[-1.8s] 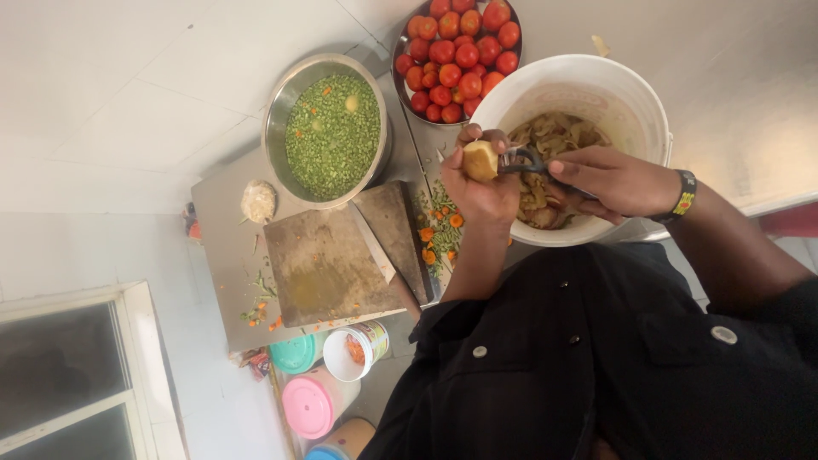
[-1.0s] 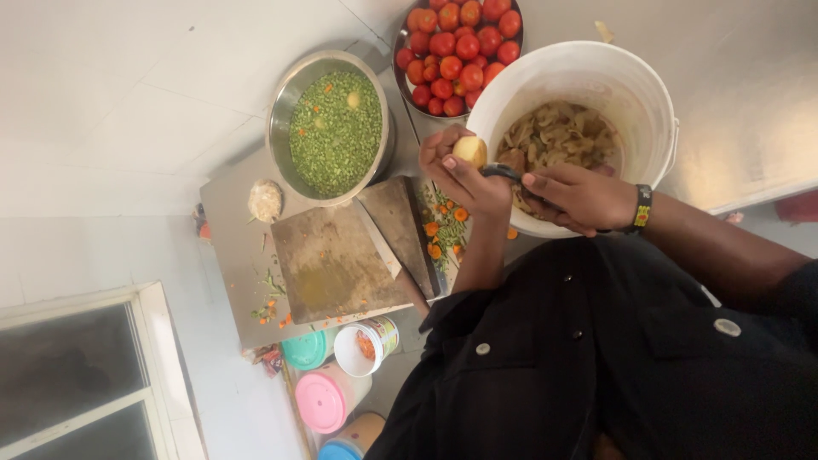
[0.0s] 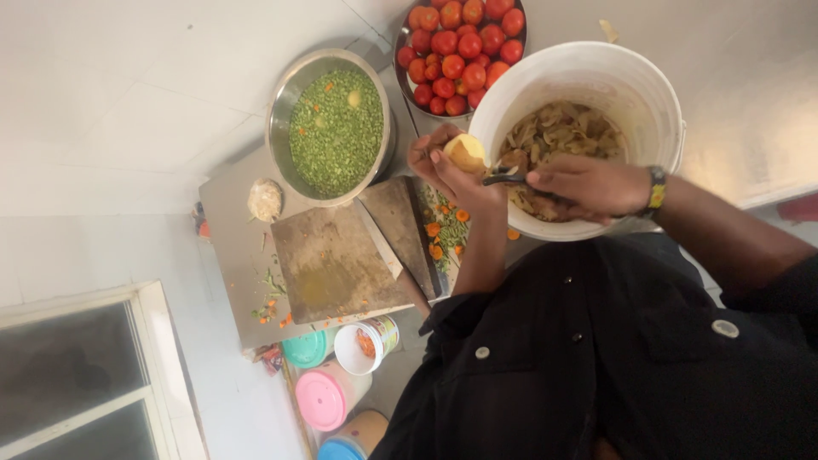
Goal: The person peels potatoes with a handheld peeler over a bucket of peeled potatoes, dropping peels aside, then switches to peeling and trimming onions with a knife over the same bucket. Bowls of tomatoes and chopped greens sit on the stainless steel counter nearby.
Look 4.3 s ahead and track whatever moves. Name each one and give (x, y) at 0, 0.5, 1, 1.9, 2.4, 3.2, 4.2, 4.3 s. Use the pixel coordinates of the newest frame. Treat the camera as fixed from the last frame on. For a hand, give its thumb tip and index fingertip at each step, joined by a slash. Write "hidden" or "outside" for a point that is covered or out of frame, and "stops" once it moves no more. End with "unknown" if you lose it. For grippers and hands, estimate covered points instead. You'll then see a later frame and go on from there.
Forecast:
small yellow potato: (465, 153) (475, 159) (468, 151) (456, 152) (455, 152) (366, 137) (347, 146) (347, 146)
black handheld peeler: (521, 180) (516, 157) (522, 146) (501, 153) (517, 155) (731, 70) hidden hidden
left hand: (435, 155)/(428, 136) (431, 156)/(465, 140) (443, 136)/(461, 133) (427, 146)/(451, 136) (425, 149)/(432, 123) (366, 114)/(356, 114) (511, 181)/(523, 172) (506, 182)/(519, 170)
right hand: (527, 177)/(554, 210) (525, 160)/(533, 195) (538, 145)/(552, 180) (509, 154)/(513, 182) (529, 154)/(514, 188) (741, 42)/(722, 66) (660, 124)/(673, 106) (671, 145)/(677, 135)

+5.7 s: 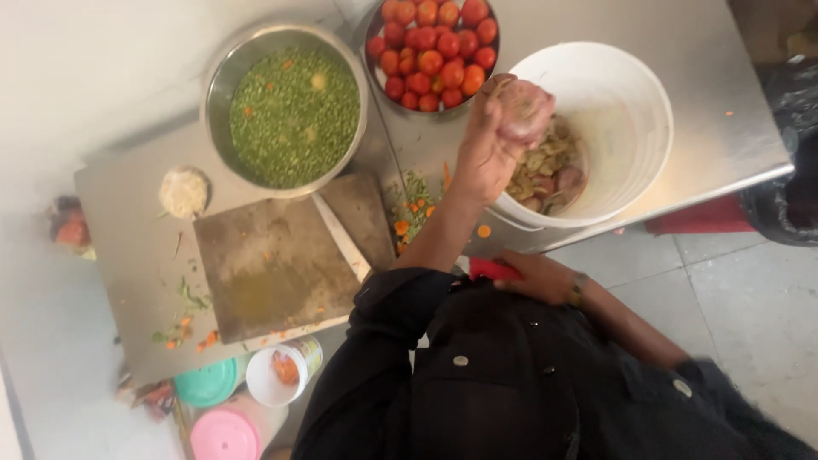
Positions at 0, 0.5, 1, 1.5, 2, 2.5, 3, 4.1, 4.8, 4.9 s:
red-handled knife: (481, 267) (801, 240) (664, 95) (611, 84) (583, 141) (564, 128) (551, 125) (586, 109) (588, 92) (581, 96)
purple-pink onion: (523, 110) (555, 129) (585, 157) (553, 130) (521, 127) (511, 120) (530, 131) (502, 117) (543, 113) (542, 119)
left hand: (486, 105)/(508, 79) (519, 99)/(553, 95) (578, 119)/(593, 118) (539, 121)/(550, 84) (484, 101)/(528, 88) (475, 101)/(515, 82) (497, 101)/(534, 94) (462, 97)/(514, 86) (583, 128)/(540, 82) (596, 127)/(541, 82)
right hand: (493, 285)/(489, 263) (752, 288)/(740, 264) (605, 161)/(601, 126) (597, 112)/(571, 103) (587, 146)/(566, 151) (569, 134)/(561, 158) (567, 138)/(561, 141) (587, 117)/(574, 127) (563, 103)/(536, 102) (561, 102)/(531, 106)

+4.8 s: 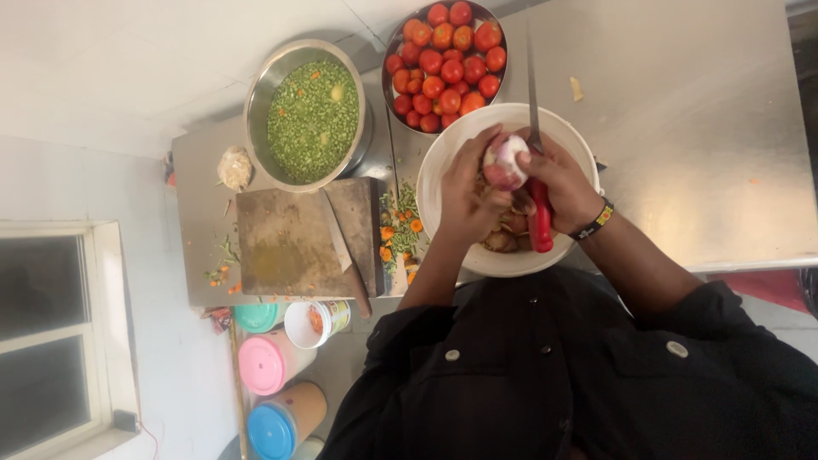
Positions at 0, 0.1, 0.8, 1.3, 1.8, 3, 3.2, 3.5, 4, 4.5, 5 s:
red-handled knife: (536, 153) (529, 156) (563, 178) (568, 167) (553, 158) (528, 151) (520, 166) (511, 144) (517, 166) (515, 166) (532, 152)
purple-pink onion: (506, 161) (503, 167) (527, 195) (546, 177) (538, 174) (489, 155) (482, 140) (501, 153) (499, 147) (494, 147) (474, 136)
left hand: (510, 192)/(493, 136) (525, 193)/(493, 137) (530, 232)/(512, 173) (519, 211)/(507, 195) (485, 177)/(479, 169) (451, 155)/(492, 124) (437, 138)/(475, 108) (465, 145)/(502, 118) (458, 138)/(509, 131) (458, 150)/(485, 125) (442, 150)/(464, 112)
right hand: (522, 156)/(506, 148) (521, 155)/(500, 151) (552, 182)/(543, 159) (567, 178)/(545, 171) (567, 156)/(517, 174) (535, 153)/(526, 169) (530, 166)/(519, 182) (529, 160)/(517, 161) (523, 180)/(541, 173) (512, 190)/(534, 163) (535, 181)/(553, 178)

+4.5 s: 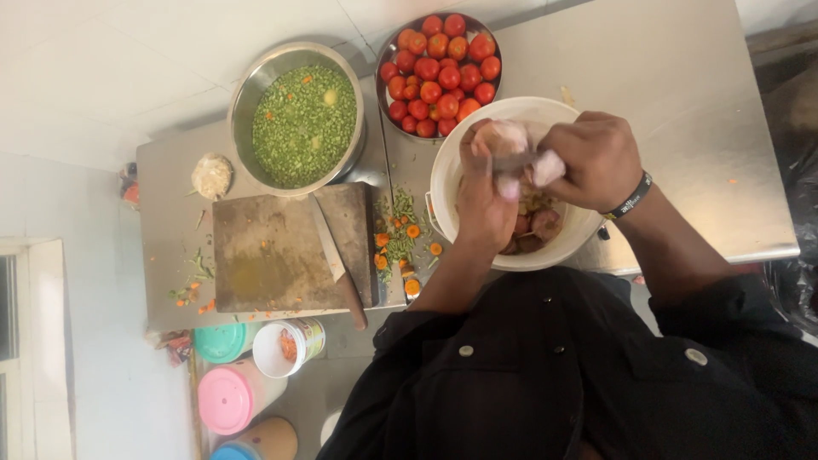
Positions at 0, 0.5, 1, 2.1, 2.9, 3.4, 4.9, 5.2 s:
red-handled knife: (527, 161) (543, 147) (555, 153) (606, 156) (585, 161) (588, 167) (579, 166) (577, 167)
purple-pink onion: (502, 144) (482, 134) (520, 157) (564, 157) (553, 172) (552, 178) (557, 184) (557, 183)
left hand: (468, 146)/(491, 124) (451, 146)/(470, 112) (541, 187)/(511, 123) (538, 189)/(530, 143) (533, 198)/(530, 145) (523, 187)/(525, 159) (538, 208)/(537, 155) (538, 209)/(536, 161)
right hand: (523, 185)/(545, 157) (546, 174)/(563, 172) (555, 166)/(560, 171) (571, 164)/(591, 139) (581, 155)/(554, 147) (572, 162)/(555, 155) (571, 180)/(552, 159) (558, 185)/(550, 165)

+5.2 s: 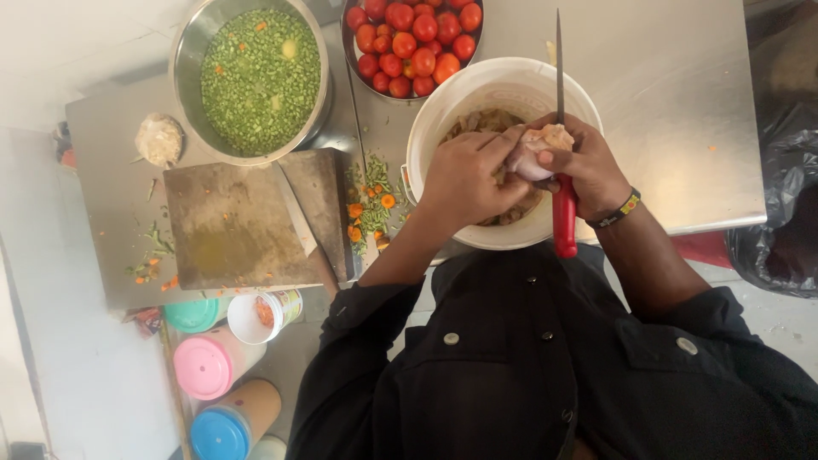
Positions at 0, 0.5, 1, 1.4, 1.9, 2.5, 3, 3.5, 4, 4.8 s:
red-handled knife: (561, 134) (548, 142) (555, 139) (559, 140) (548, 151) (586, 174) (675, 167) (674, 183) (693, 159) (567, 135)
purple-pink onion: (539, 152) (527, 164) (533, 150) (533, 146) (530, 181) (560, 175) (654, 160) (644, 174) stops
large reddish-brown onion: hidden hidden hidden hidden hidden hidden hidden hidden (529, 169) (522, 143)
left hand: (519, 180)/(519, 128) (488, 131)/(492, 112) (515, 181)/(520, 121) (516, 168)/(518, 116) (466, 123)/(472, 101) (520, 149)/(524, 136) (509, 182)/(520, 175) (481, 212)/(520, 191) (531, 178)/(552, 150) (480, 121)/(528, 110)
right hand: (541, 154)/(532, 131) (543, 175)/(525, 126) (547, 139)/(527, 110) (533, 149)/(530, 117) (546, 192)/(524, 113) (554, 195)/(566, 111) (635, 152)/(656, 135) (669, 156)/(650, 176) (694, 169)/(672, 172) (573, 142)/(558, 167)

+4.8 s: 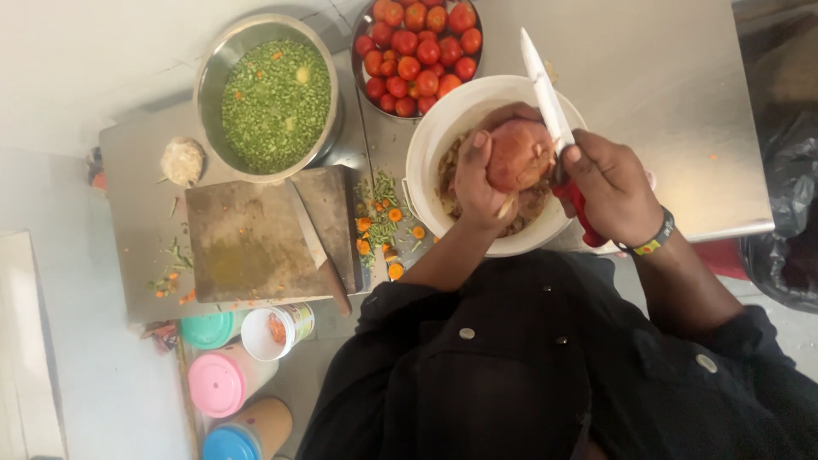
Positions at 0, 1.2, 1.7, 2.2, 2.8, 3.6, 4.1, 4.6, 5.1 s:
red-handled knife: (564, 146) (542, 136) (549, 143) (520, 120) (533, 144) (570, 130) (604, 153) (589, 139) (542, 125)
large reddish-brown onion: (520, 155) (521, 162) (526, 136) (501, 130) (484, 115) (532, 138) (552, 151) (482, 144) (512, 152)
left hand: (479, 135)/(525, 123) (496, 185)/(522, 110) (501, 102)/(547, 118) (480, 146)/(492, 81) (438, 92)/(486, 86) (487, 102)/(509, 110) (463, 108)/(476, 97) (450, 139)/(474, 104) (472, 133)/(508, 109)
right hand: (569, 152)/(557, 177) (543, 171)/(538, 178) (542, 174)/(556, 142) (520, 149)/(519, 155) (548, 156)/(575, 145) (527, 159)/(532, 108) (532, 178)/(567, 119) (592, 122)/(558, 146) (548, 126)/(549, 148)

